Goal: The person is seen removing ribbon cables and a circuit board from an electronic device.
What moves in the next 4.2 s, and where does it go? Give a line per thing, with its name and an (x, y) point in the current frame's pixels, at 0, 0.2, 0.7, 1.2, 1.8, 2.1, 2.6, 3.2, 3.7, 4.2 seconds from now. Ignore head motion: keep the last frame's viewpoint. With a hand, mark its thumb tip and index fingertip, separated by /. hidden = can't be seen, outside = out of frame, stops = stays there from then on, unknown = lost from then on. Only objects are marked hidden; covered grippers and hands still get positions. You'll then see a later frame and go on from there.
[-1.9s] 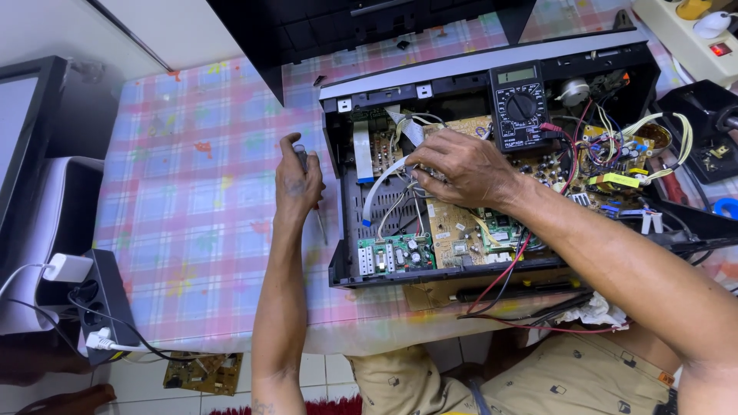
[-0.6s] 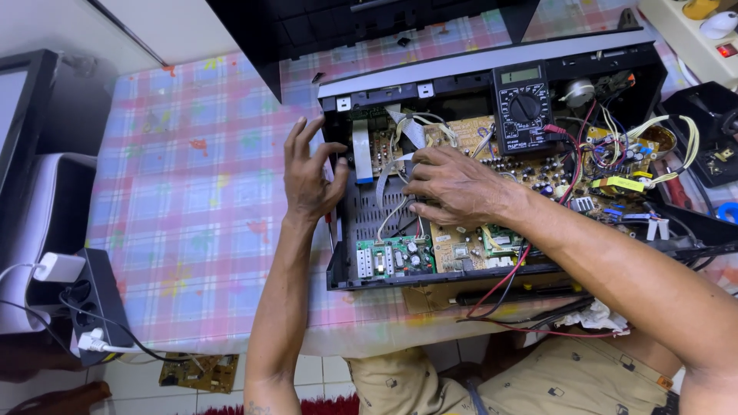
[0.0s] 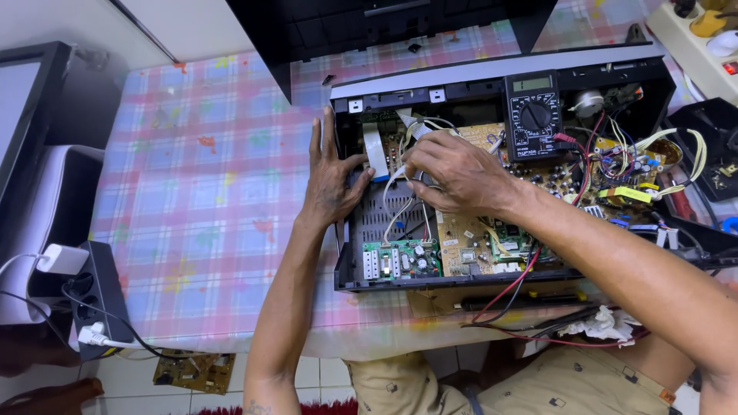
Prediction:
narrow white ribbon cable: (393, 179) (389, 183) (381, 189) stops
right hand: (409, 184)/(413, 174) (396, 168)/(394, 156) (390, 165)/(390, 145) (384, 162)/(383, 147) (381, 162)/(383, 147) (381, 162)/(382, 148) (382, 164)/(382, 152) stops

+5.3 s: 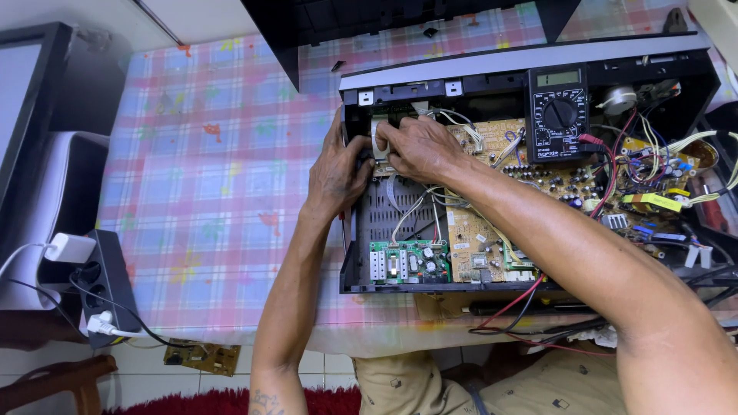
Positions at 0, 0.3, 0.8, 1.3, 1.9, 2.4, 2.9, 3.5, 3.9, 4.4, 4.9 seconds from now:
left hand: (373, 161)/(375, 148) (371, 165)/(378, 158) (365, 169)/(380, 162) (365, 168)/(380, 162) (374, 158)/(370, 151) (377, 154)/(371, 155) stops

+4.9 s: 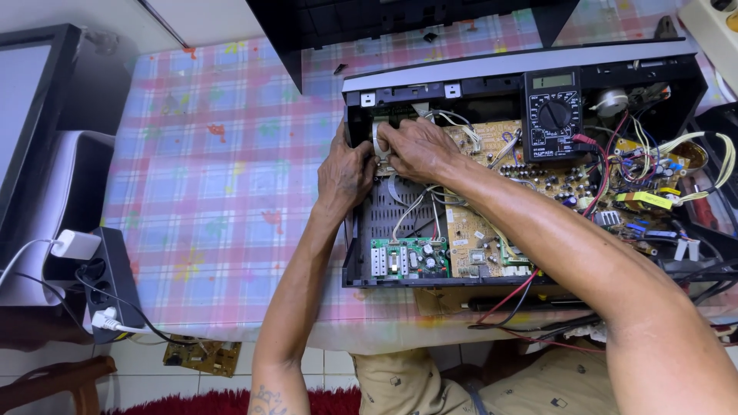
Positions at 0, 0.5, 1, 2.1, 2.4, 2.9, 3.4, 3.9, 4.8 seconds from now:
narrow white ribbon cable: (392, 187) (394, 182) (403, 174) (394, 156) (390, 147) (390, 134) (391, 142) (393, 135) (395, 130)
left hand: (379, 156)/(373, 156) (370, 152)/(372, 140) (383, 163)/(388, 137) (391, 160)/(378, 130) (393, 160)/(377, 127) (349, 140)/(336, 117) (349, 146)/(346, 119) (372, 161)/(373, 132) (375, 148)/(379, 138)
right hand: (391, 162)/(391, 146) (390, 163)/(396, 154) (385, 149)/(401, 152) (401, 168)/(389, 139) (402, 165)/(393, 156) (397, 156)/(378, 138) (398, 147)/(375, 130) (397, 143)/(388, 136) (400, 140)/(384, 128)

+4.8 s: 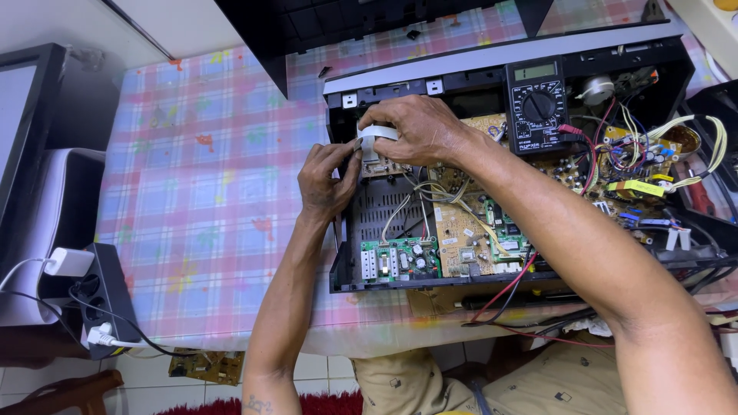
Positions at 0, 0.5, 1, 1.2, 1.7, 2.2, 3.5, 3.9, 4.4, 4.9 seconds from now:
narrow white ribbon cable: (375, 131) (373, 139) (375, 165) (372, 153) (371, 150) (388, 154) stops
left hand: (357, 150)/(360, 140) (370, 161)/(364, 137) (367, 170)/(370, 159) (372, 166)/(371, 160) (368, 161)/(365, 153) (374, 162)/(375, 148) (373, 168)/(364, 164) (375, 168)/(364, 163) (377, 169)/(371, 161) (375, 170)/(367, 166)
right hand: (379, 141)/(363, 129) (382, 143)/(363, 128) (372, 151)/(347, 109) (375, 146)/(354, 116) (370, 132)/(351, 102) (394, 131)/(379, 100) (402, 123)/(386, 97) stops

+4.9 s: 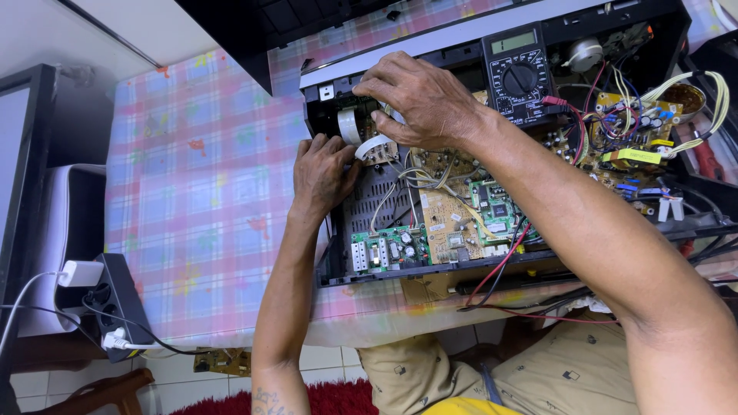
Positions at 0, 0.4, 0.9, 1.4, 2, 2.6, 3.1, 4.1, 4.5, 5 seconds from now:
narrow white ribbon cable: (370, 144) (371, 144) (372, 147) (371, 144) (370, 145) (376, 145) (375, 146) (380, 145) (376, 146) (391, 143)
left hand: (359, 160)/(351, 157) (362, 159)/(350, 162) (360, 160)/(354, 159) (361, 159)/(353, 157) (361, 161)/(352, 160) (358, 166)/(355, 149) (346, 156)/(334, 118) (347, 154)/(338, 113) (300, 144)/(293, 136) (327, 183)/(314, 194)
right hand: (375, 115)/(356, 88) (374, 117)/(356, 89) (376, 120)/(356, 93) (377, 118)/(356, 91) (380, 120)/(358, 95) (386, 114)/(367, 89) (384, 117)/(364, 92) (387, 119)/(368, 93) (382, 124)/(361, 99) (399, 98)/(382, 71)

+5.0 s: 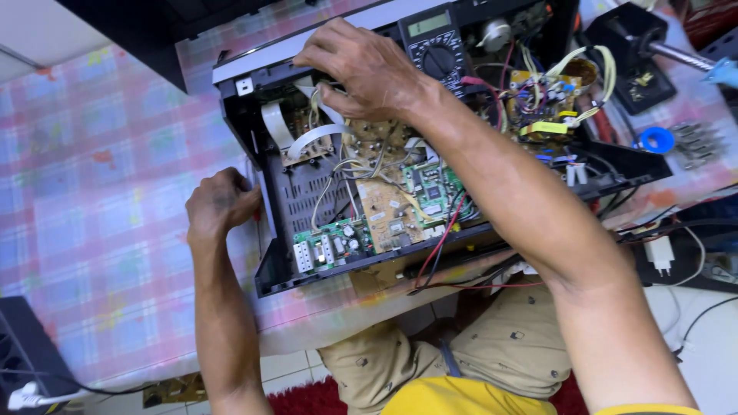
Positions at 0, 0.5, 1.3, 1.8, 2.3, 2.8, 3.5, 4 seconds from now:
screwdriver with clear and red handle: (255, 207) (207, 175) (331, 82) (554, 7) outside (659, 10) (679, 15) (671, 9)
open black and silver electronic device: (423, 135) (423, 135) (423, 135) (426, 136) (405, 143) (390, 154) (394, 148) (400, 139)
left hand: (260, 183)/(248, 197) (202, 151)/(210, 145) (270, 78)/(253, 23) (407, 259)/(377, 250) (368, 260)/(333, 262) (357, 278)/(320, 254) (501, 137)/(455, 140) (470, 111)/(457, 91)
right hand: (321, 86)/(297, 58) (292, 101)/(260, 66) (286, 103)/(249, 79) unknown

